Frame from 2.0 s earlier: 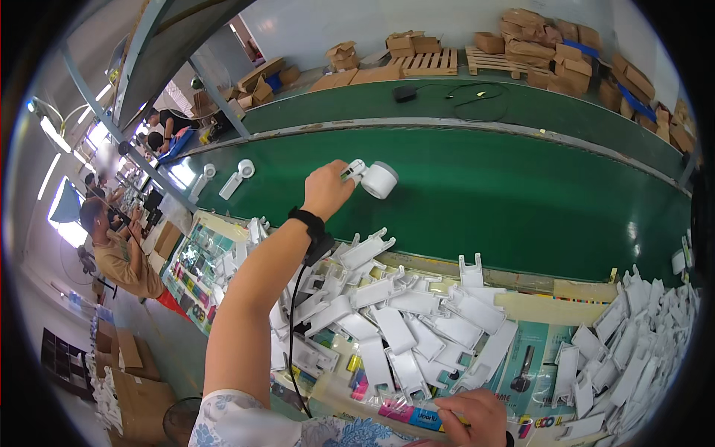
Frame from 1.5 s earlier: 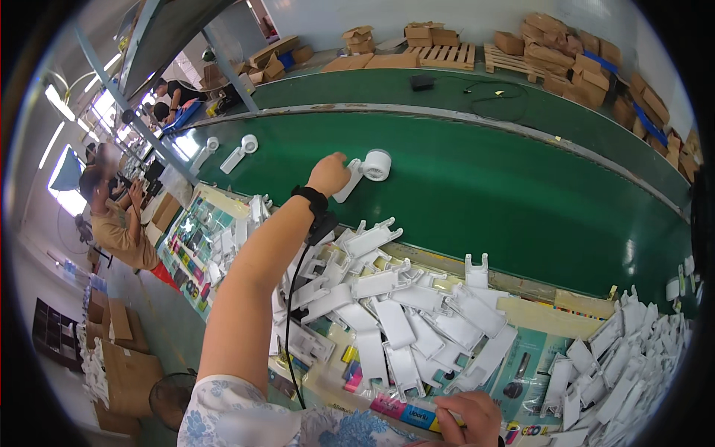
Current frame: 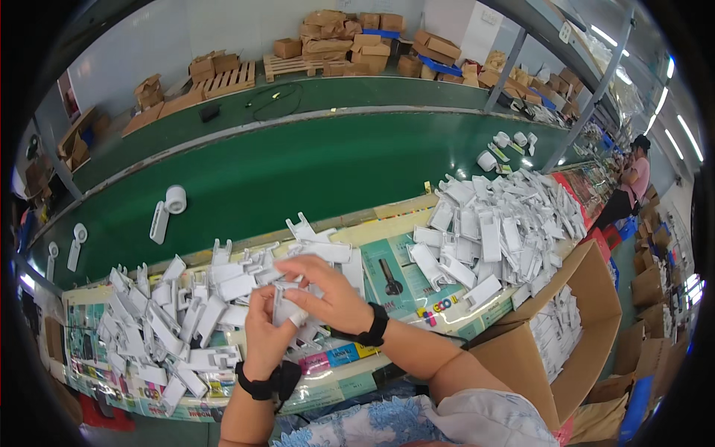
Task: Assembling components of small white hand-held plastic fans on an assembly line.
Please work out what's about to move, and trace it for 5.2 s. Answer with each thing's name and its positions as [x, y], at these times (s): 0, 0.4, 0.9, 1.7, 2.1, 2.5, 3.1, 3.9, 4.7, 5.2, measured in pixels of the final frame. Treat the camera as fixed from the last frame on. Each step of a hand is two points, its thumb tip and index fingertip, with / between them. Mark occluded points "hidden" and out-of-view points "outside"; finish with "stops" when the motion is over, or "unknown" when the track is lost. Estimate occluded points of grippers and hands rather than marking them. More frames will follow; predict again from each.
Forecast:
white hand-held fan: [489, 163] [489, 163] [489, 163] [483, 161] [487, 94] [312, 252] [301, 266] [330, 296] [337, 306] [311, 291]
left hand: [303, 314]/[281, 293] [291, 318]/[290, 294] [288, 324]/[285, 294] [270, 311]/[267, 289] [288, 312]/[291, 289] [217, 283]/[231, 257] [316, 325]/[309, 286] [292, 305]/[314, 302] [322, 333]/[313, 315] [308, 323]/[307, 307]
right hand: [293, 295]/[280, 267] [301, 288]/[291, 272] [457, 134]/[453, 130] [480, 162]/[480, 159] [489, 99]/[491, 72] [334, 259]/[314, 185] [309, 298]/[289, 223] [370, 297]/[340, 236] [363, 318]/[312, 281] [331, 301]/[289, 253]

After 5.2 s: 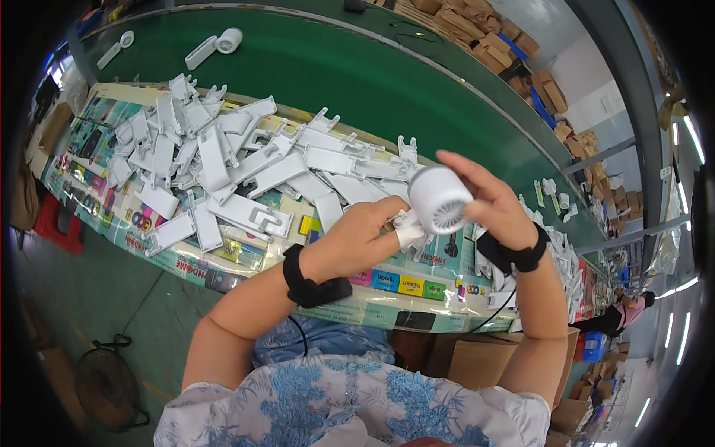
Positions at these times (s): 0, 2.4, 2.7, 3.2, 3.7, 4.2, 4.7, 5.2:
white hand-held fan: [429, 210] [317, 152] [335, 153] [360, 161] [382, 150] [401, 81] [323, 64] [308, 64]
white hand-held fan: hidden [544, 180] [544, 180] [544, 180] [544, 180] [544, 180] [544, 180] [523, 178]
white plastic handle cover: hidden [362, 182] [374, 184] [381, 182] [406, 185] [389, 118] hidden hidden
left hand: [409, 236]/[411, 222] [330, 162]/[328, 132] [352, 165]/[351, 141] [351, 155]/[362, 153] [391, 163]/[384, 129] [403, 80]/[398, 75] [316, 69]/[308, 58] [358, 103]/[369, 81]
right hand: [448, 229]/[441, 166] [383, 188]/[389, 185] [383, 204]/[392, 200] [385, 215]/[405, 200] [426, 205]/[412, 199] [406, 199]/[411, 178] [448, 196]/[450, 187] [517, 183]/[521, 179]

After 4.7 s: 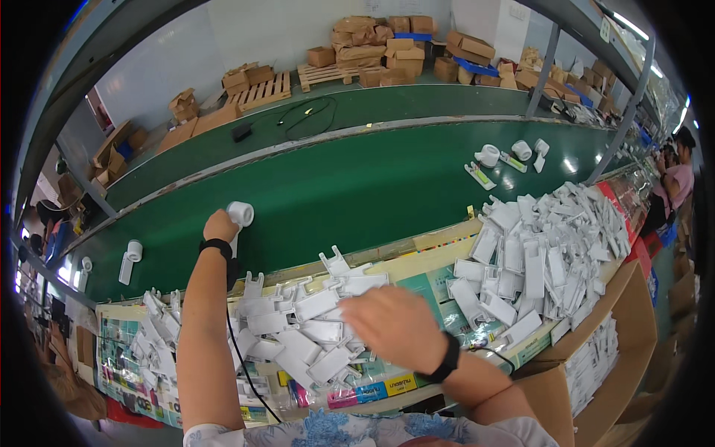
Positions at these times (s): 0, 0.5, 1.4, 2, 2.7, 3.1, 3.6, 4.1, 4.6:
white hand-held fan: [238, 218] [182, 234] stops
white hand-held fan: [484, 164] [487, 159] [188, 301] [313, 374] [341, 340] [351, 351] [355, 367] [262, 359] [240, 346]
left hand: [236, 226]/[225, 220] [253, 268]/[252, 238] [210, 281]/[247, 247] [294, 336]/[318, 330] [339, 359]/[342, 348] [355, 366]/[344, 347] [363, 367]/[363, 353] [294, 332]/[313, 324] [270, 325]/[274, 307]
right hand: [356, 314]/[353, 305] [486, 173]/[487, 164] [266, 268]/[263, 195] [355, 342]/[336, 297] [384, 309]/[350, 310] [377, 361]/[333, 331] [390, 350]/[358, 309] [412, 330]/[384, 317] [419, 303]/[414, 278]

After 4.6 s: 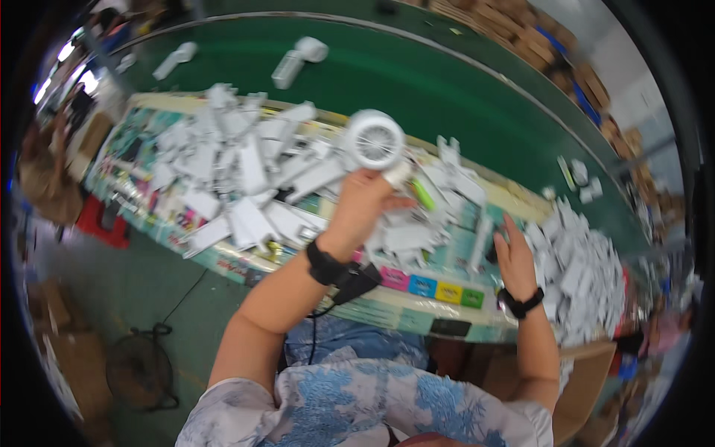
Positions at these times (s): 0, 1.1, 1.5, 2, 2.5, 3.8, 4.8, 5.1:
white hand-held fan: [393, 165] [390, 172] [383, 168] [392, 171] [399, 169] [401, 175] [381, 77] [376, 75]
white plastic handle cover: [481, 242] [488, 227] [494, 246] [500, 256] [435, 199] [433, 212] hidden hidden
left hand: [402, 171]/[407, 160] [393, 176]/[404, 168] [384, 169]/[396, 162] [393, 171]/[403, 162] [402, 177]/[406, 160] [404, 181]/[409, 164] [381, 84]/[370, 79] [387, 73]/[376, 59]
right hand: [497, 242]/[502, 221] [488, 215]/[471, 194] [503, 261]/[490, 237] [494, 260]/[519, 236] [434, 213]/[446, 169] [453, 219]/[448, 191] [467, 258]/[471, 252] [453, 261]/[455, 256]

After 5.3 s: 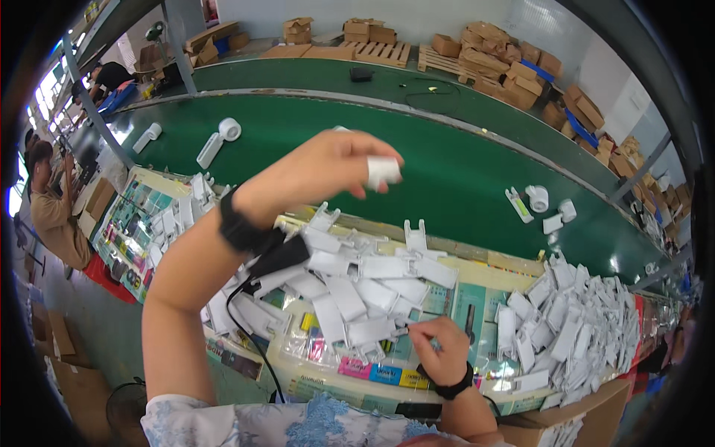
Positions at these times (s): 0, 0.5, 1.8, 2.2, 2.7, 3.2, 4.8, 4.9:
white hand-held fan: [528, 201] [528, 201] [352, 302] [345, 332] [414, 314] [421, 361] [315, 267] [310, 266]
left hand: [381, 171]/[386, 167] [359, 337]/[373, 328] [320, 270]/[352, 258] [321, 291]/[356, 295] [378, 338]/[392, 331] [393, 371]/[395, 352] [324, 266]/[338, 249] [319, 263]/[334, 246]
right hand: [411, 337]/[411, 332] [468, 219]/[468, 214] [358, 329]/[364, 308] [372, 354]/[388, 279] [457, 306]/[426, 296] [431, 387]/[405, 339] [423, 297]/[422, 270] [418, 300]/[415, 273]

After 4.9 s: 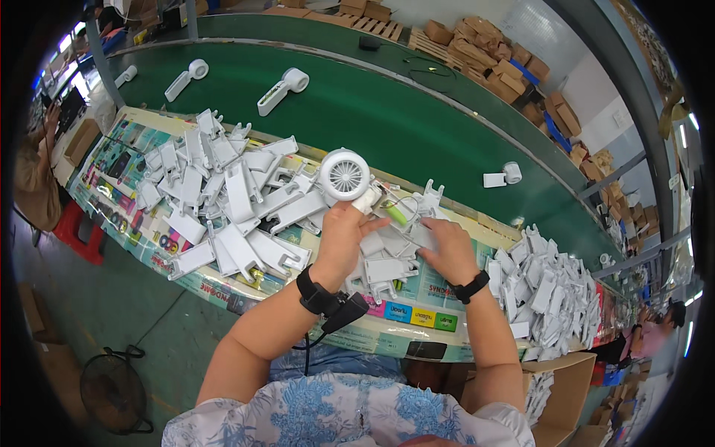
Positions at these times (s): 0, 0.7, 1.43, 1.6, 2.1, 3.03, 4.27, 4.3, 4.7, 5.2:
white hand-held fan: [364, 193] [366, 204] [353, 205] [350, 210] [355, 202] hidden [294, 93] stops
white hand-held fan: [504, 175] [504, 175] [504, 175] [504, 175] [504, 175] [482, 154] [430, 245] [427, 245] [433, 241] [436, 261]
white plastic handle cover: [423, 236] [396, 235] [390, 223] [387, 224] [391, 225] hidden hidden hidden hidden hidden
left hand: [365, 194]/[374, 183] [372, 204]/[384, 195] [372, 210]/[369, 186] [373, 218]/[366, 190] [367, 205]/[368, 188] [357, 99]/[351, 98] [401, 227]/[419, 224] [400, 232]/[416, 228] [410, 256]/[414, 249] [410, 281]/[407, 263]
right hand: [427, 248]/[428, 222] [392, 245]/[401, 208] [403, 234]/[416, 208] [408, 229]/[397, 221] [405, 243]/[410, 238] [486, 159]/[483, 148] [462, 250]/[468, 217] [472, 241]/[472, 220] [476, 230]/[465, 218] [454, 282]/[445, 227]

